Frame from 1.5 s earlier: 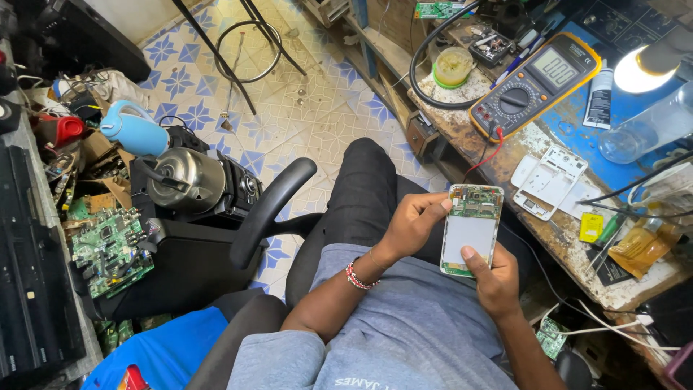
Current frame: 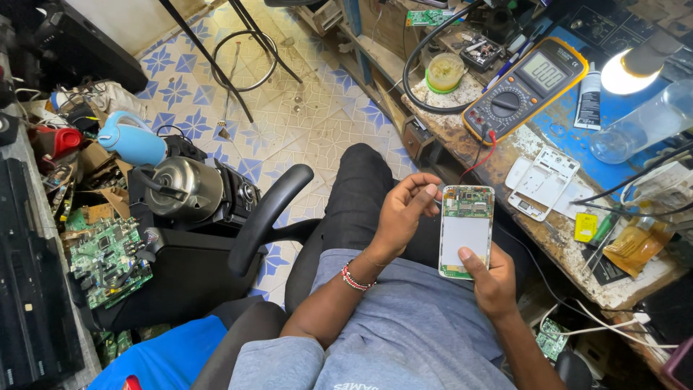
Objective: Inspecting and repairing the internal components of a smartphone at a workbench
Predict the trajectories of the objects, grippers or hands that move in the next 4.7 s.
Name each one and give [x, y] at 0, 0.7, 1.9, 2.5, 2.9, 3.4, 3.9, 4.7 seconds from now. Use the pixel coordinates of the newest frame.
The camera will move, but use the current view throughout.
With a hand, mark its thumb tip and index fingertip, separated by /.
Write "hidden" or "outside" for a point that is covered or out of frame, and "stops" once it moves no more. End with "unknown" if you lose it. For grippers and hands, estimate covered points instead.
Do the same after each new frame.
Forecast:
opened smartphone with exposed circuit board: [467, 232] [466, 233] [468, 228] [467, 227] [469, 228] [467, 225] [469, 225] [469, 218]
left hand: [433, 187]/[438, 180] [375, 160]/[395, 166] [418, 180]/[433, 183] [443, 199]/[455, 197] [430, 186]/[435, 177] [453, 203]/[460, 194] [455, 203]/[462, 199] [465, 216]/[467, 203]
right hand: [461, 246]/[461, 260] [459, 247]/[461, 260] [461, 241]/[462, 254] [462, 241]/[462, 253] [464, 241]/[463, 252] [461, 239]/[463, 253] [462, 239]/[461, 251] [438, 245]/[487, 214]

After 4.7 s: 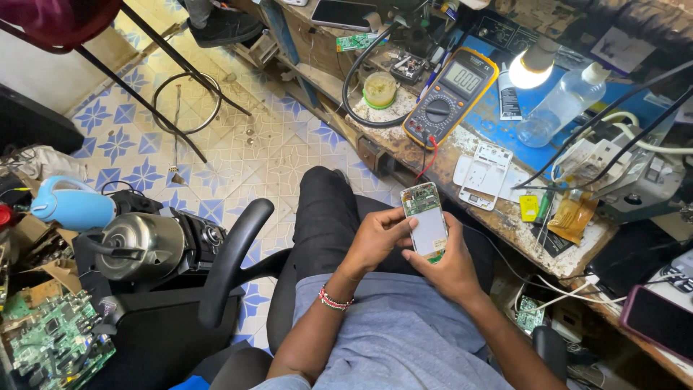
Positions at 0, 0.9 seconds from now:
left hand: [421, 220]/[421, 207] [419, 224]/[426, 231]

